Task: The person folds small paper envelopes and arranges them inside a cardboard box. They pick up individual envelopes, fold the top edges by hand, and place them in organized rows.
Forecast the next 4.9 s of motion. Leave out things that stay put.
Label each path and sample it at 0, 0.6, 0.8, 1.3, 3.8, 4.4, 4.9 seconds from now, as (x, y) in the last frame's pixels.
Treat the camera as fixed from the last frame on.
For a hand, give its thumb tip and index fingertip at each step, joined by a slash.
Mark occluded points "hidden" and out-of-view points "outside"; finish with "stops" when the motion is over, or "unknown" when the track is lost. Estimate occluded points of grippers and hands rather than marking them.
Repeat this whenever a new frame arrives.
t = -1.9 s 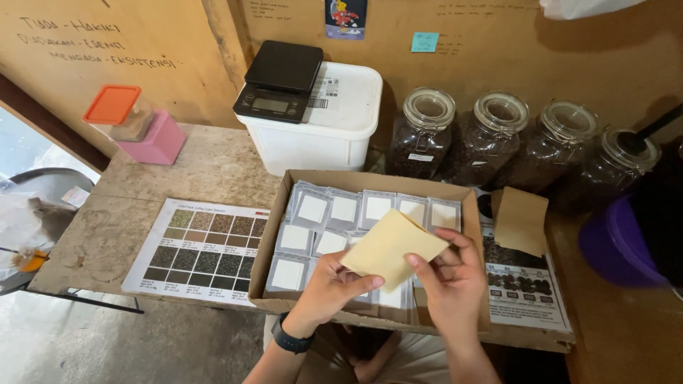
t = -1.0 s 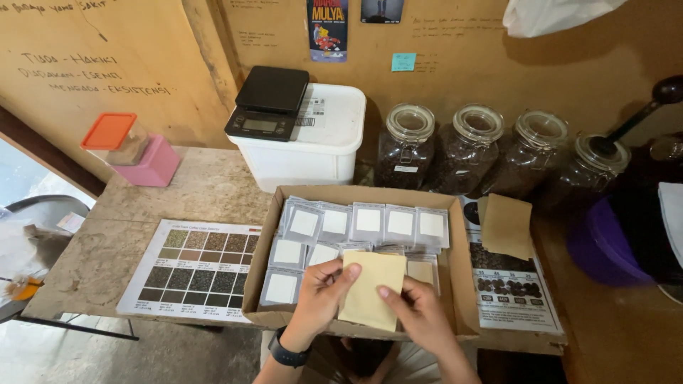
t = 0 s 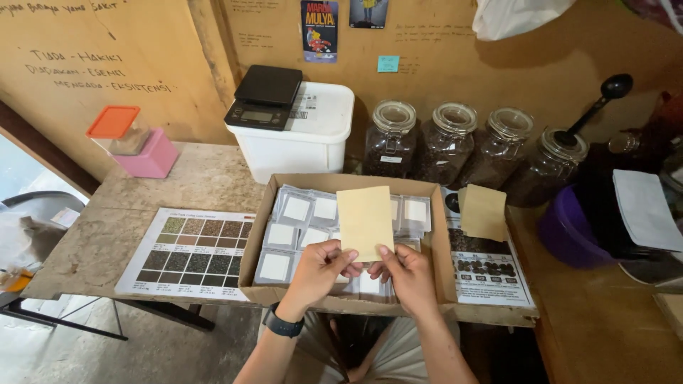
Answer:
kraft paper envelope: (365, 222) (366, 224) (364, 224) (347, 238) outside outside outside
left hand: (355, 252)/(352, 263) (358, 255)/(354, 278) (355, 250)/(347, 267) (336, 227)/(339, 246) unknown
right hand: (380, 249)/(378, 265) (387, 246)/(378, 256) (384, 249)/(373, 250) (367, 261)/(361, 267) outside outside (638, 329)/(639, 312)

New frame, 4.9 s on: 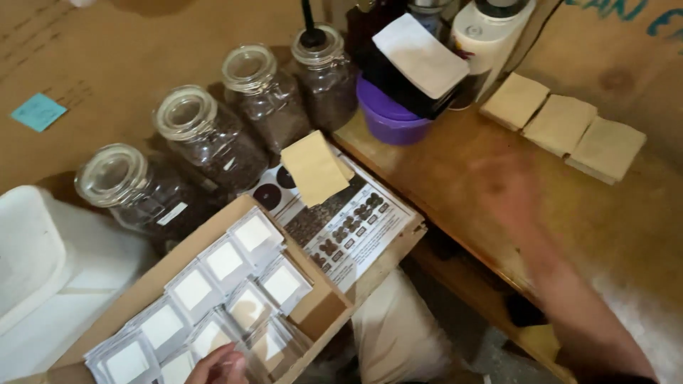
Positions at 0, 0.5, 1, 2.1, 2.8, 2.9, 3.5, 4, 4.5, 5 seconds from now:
kraft paper envelope: (314, 167) (313, 166) (311, 171) (246, 304) (218, 363) (217, 360) (227, 352) (209, 355) (189, 348) (198, 369)
left hand: (236, 369)/(236, 344) (246, 363)/(239, 345) (245, 370)/(236, 356) outside outside outside outside outside outside outside
right hand: (483, 182)/(474, 167) (341, 196)/(319, 189) (325, 180)/(321, 179) (258, 331)/(256, 318) outside outside outside/(227, 372) outside outside outside

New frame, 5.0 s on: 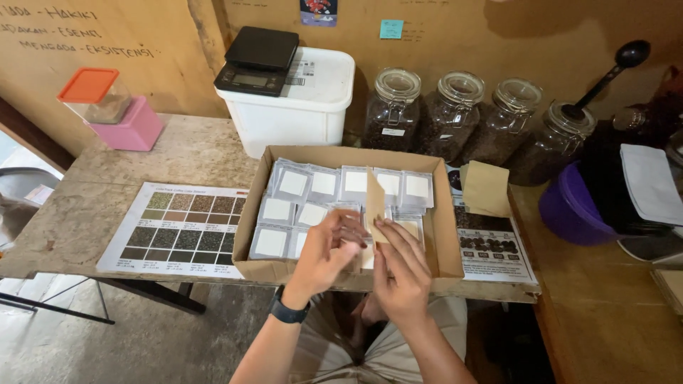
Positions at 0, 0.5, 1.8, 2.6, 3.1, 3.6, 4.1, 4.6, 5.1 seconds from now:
kraft paper envelope: (375, 206) (340, 235) (328, 237) (325, 230) (323, 218) (319, 217) (324, 217) stops
left hand: (359, 244)/(364, 218) (318, 212)/(319, 190) (306, 213)/(314, 197) (322, 221)/(319, 195) (309, 210)/(316, 194) (296, 202)/(317, 192) (310, 209)/(324, 189) (306, 205)/(322, 188) (302, 203)/(321, 189)
right hand: (380, 246)/(371, 236) (376, 255)/(370, 255) (336, 274)/(333, 258) (332, 266)/(333, 253) (333, 260)/(339, 237) (369, 244)/(372, 229) (357, 222)/(349, 221) (365, 237)/(366, 214) (376, 254)/(383, 228)

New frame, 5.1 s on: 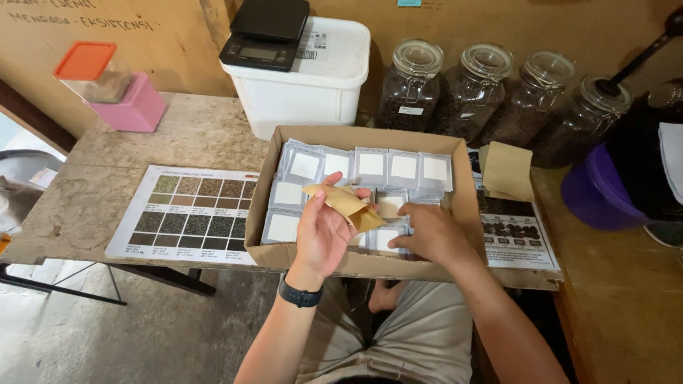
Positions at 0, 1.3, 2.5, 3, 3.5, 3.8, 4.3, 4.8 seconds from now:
white drip coffee filter sachet: hidden (401, 232) (377, 217) (382, 225) (364, 218) (355, 217) hidden hidden
left hand: (318, 192)/(337, 177) (314, 194)/(331, 180) (326, 191)/(334, 177) (326, 191)/(337, 175) (320, 191)/(337, 177) (311, 188)/(334, 181) (317, 189)/(341, 181) (318, 189)/(349, 186)
right hand: (395, 245)/(402, 217) (406, 237)/(411, 215) (399, 226)/(388, 219) (374, 229)/(388, 211) (377, 221)/(374, 213) (361, 236)/(364, 215) (347, 229)/(350, 205) (375, 211)/(375, 202)

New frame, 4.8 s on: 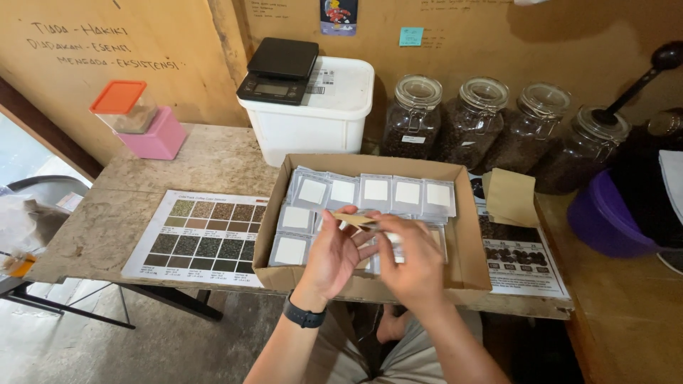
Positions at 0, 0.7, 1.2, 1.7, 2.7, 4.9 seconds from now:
kraft paper envelope: (350, 219) (400, 222) (390, 217) (402, 210) (405, 223) outside
left hand: (322, 211)/(352, 209) (391, 250)/(387, 237) (392, 240)/(387, 233) (397, 228)/(399, 226) (372, 211)/(366, 233) unknown
right hand: (375, 232)/(375, 223) (402, 226)/(411, 206) (397, 234)/(403, 234) (399, 229)/(412, 241) (401, 229)/(393, 228) outside

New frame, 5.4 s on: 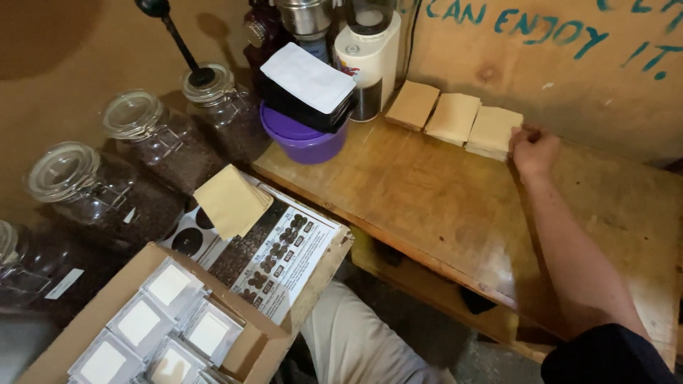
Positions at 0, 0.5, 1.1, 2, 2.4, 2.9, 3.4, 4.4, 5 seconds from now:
kraft paper envelope: (495, 129) (475, 143) (475, 143) hidden hidden hidden hidden hidden hidden
kraft paper envelope: (229, 202) (229, 202) (226, 205) (177, 210) outside outside (147, 377) outside outside
right hand: (514, 128)/(521, 129) (364, 181)/(364, 170) (264, 228)/(237, 224) (204, 217)/(203, 215) (152, 365)/(154, 373) (166, 374)/(160, 375) outside outside outside

